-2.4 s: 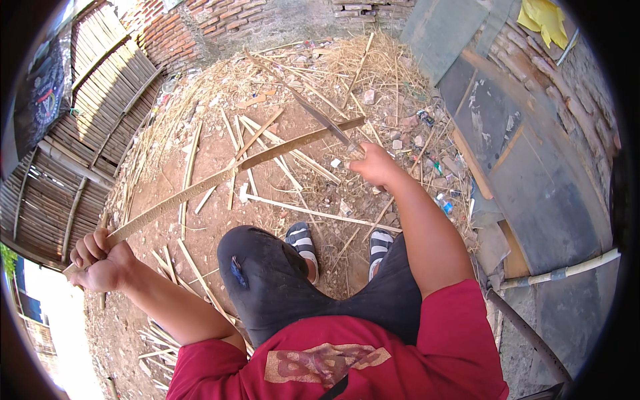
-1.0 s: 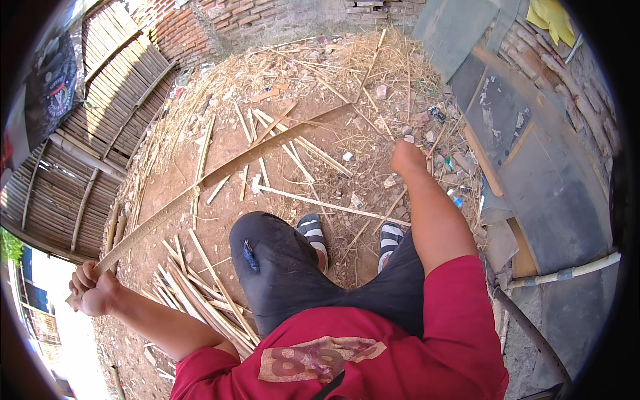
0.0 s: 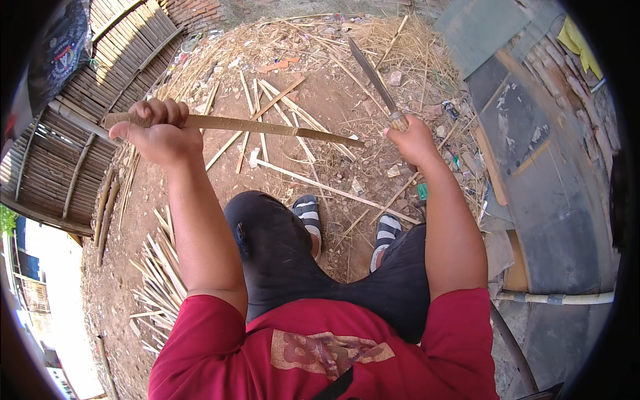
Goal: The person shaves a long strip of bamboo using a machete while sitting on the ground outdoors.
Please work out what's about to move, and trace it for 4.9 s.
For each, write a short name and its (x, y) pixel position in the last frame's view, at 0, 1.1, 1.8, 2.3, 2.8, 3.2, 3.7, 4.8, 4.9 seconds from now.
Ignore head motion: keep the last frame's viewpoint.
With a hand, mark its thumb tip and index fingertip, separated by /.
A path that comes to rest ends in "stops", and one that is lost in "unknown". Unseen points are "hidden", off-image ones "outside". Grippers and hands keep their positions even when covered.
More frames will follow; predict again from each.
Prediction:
long bamboo strip: (245, 125) (253, 119) (264, 120) (260, 122) (271, 117) (265, 117) (263, 119) (267, 122) (268, 122)
machete with wooden handle: (379, 87) (316, 145) (339, 157) (321, 156) (342, 177) (310, 159) (319, 158) stops
left hand: (104, 138)/(149, 114) (157, 103)/(199, 95) (151, 106)/(197, 99) (136, 101)/(190, 96) (151, 77)/(209, 85) (150, 72)/(198, 81) (142, 86)/(195, 87) (149, 86)/(196, 88) (150, 86)/(198, 87)
right hand: (388, 131)/(397, 122) (333, 177)/(340, 166) (348, 184)/(354, 177) (331, 187)/(337, 180) (341, 201)/(351, 198) (321, 191)/(330, 182) (326, 191)/(333, 183) (333, 191)/(339, 184) (332, 191)/(338, 183)

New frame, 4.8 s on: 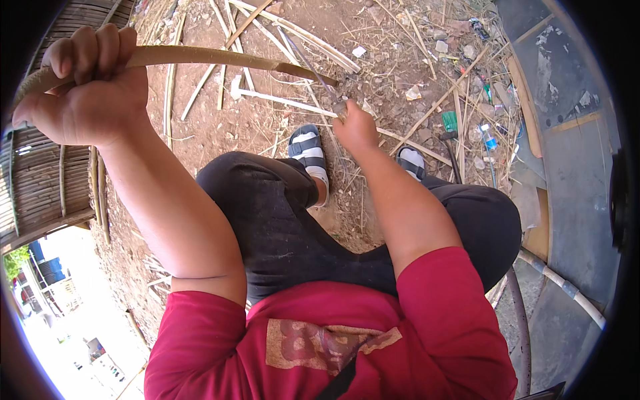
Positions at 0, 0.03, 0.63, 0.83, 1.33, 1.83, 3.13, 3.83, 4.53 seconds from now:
machete with wooden handle: (320, 80) (320, 82) (330, 86) (321, 85) (335, 93) (338, 97) (327, 93) (345, 101) (338, 96)
right hand: (339, 123)/(346, 111) (338, 123)/(345, 111) (347, 125)/(355, 113) (338, 124)/(345, 112) (350, 134)/(359, 124) (350, 131)/(358, 120) (344, 132)/(352, 119) (354, 136)/(361, 127) (353, 134)/(360, 123)

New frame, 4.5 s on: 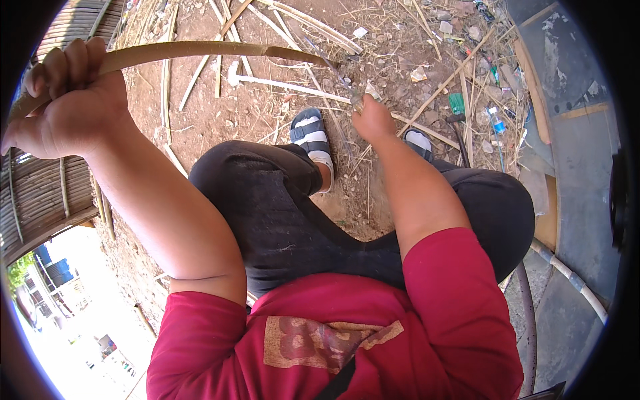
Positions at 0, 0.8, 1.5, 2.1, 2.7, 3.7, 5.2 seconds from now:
long bamboo strip: (198, 47) (185, 66) (178, 71) (181, 70) (178, 73) (173, 72) (171, 68)
machete with wooden handle: (340, 77) (352, 100) (340, 90) (353, 104) (344, 95) (335, 74) (278, 67)
right hand: (357, 116)/(365, 105) (357, 125)/(366, 117) (355, 125)/(364, 113) (360, 134)/(369, 127) (357, 129)/(369, 120) (346, 116)/(355, 107) (306, 117)/(315, 101)

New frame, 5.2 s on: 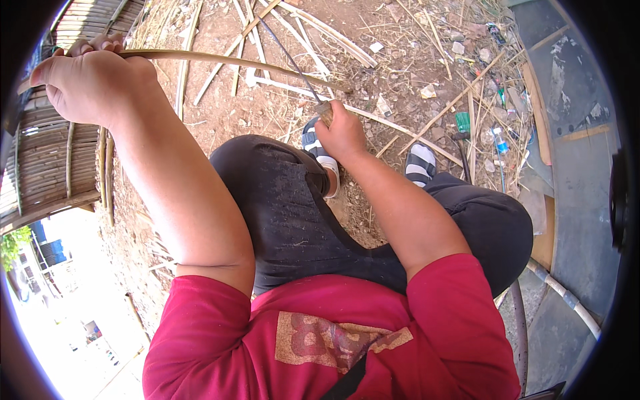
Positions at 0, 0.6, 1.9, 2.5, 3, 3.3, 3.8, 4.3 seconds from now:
machete with wooden handle: (298, 72) (295, 74) (327, 88) (327, 86) (323, 91) (332, 90) (328, 93) (348, 105)
left hand: (37, 81)/(67, 49) (38, 87)/(68, 54) (34, 90)/(64, 60) (37, 104)/(60, 73) (33, 105)/(60, 73) (34, 104)/(59, 75) (33, 103)/(58, 72) (34, 97)/(64, 67)
right hand: (319, 122)/(329, 108) (319, 124)/(328, 111) (340, 132)/(349, 123) (342, 131)/(352, 119) (344, 136)/(352, 124) (348, 133)/(358, 123) (350, 138)/(359, 128) (360, 144)/(370, 136)

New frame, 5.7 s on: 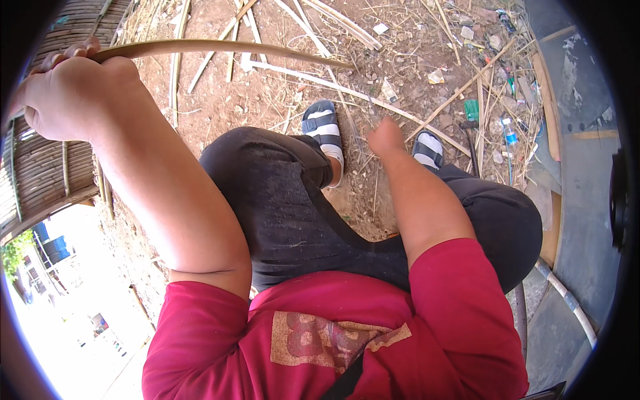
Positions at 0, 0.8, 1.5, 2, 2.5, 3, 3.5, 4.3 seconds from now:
long bamboo strip: (198, 45) (198, 44) (192, 47) (188, 49) (186, 53) stops
machete with wooden handle: (365, 98) (363, 89) (355, 93) (355, 97) (346, 90) (338, 86) (346, 90) (362, 100)
right hand: (370, 127)/(382, 122) (371, 128)/(382, 122) (365, 129)/(375, 119) (365, 129)/(374, 120) (361, 126)/(369, 117) (363, 126)/(369, 115) (364, 128)/(372, 118) (372, 128)/(382, 121)

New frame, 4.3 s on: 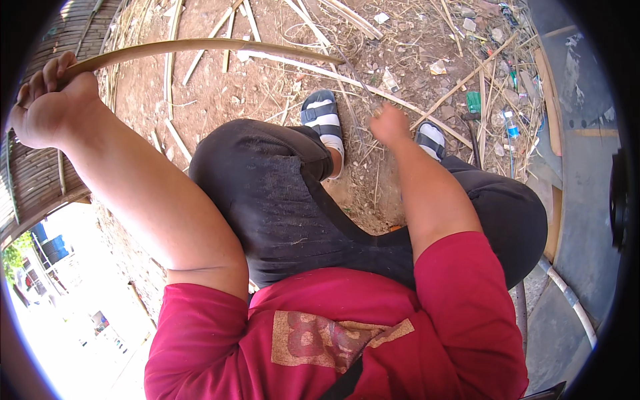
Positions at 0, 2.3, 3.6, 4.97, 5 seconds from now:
long bamboo strip: (180, 45) (116, 40) outside (436, 45) (439, 46)
machete with wooden handle: (364, 90) outside hidden hidden hidden
right hand: (373, 118)/(384, 111) outside unknown

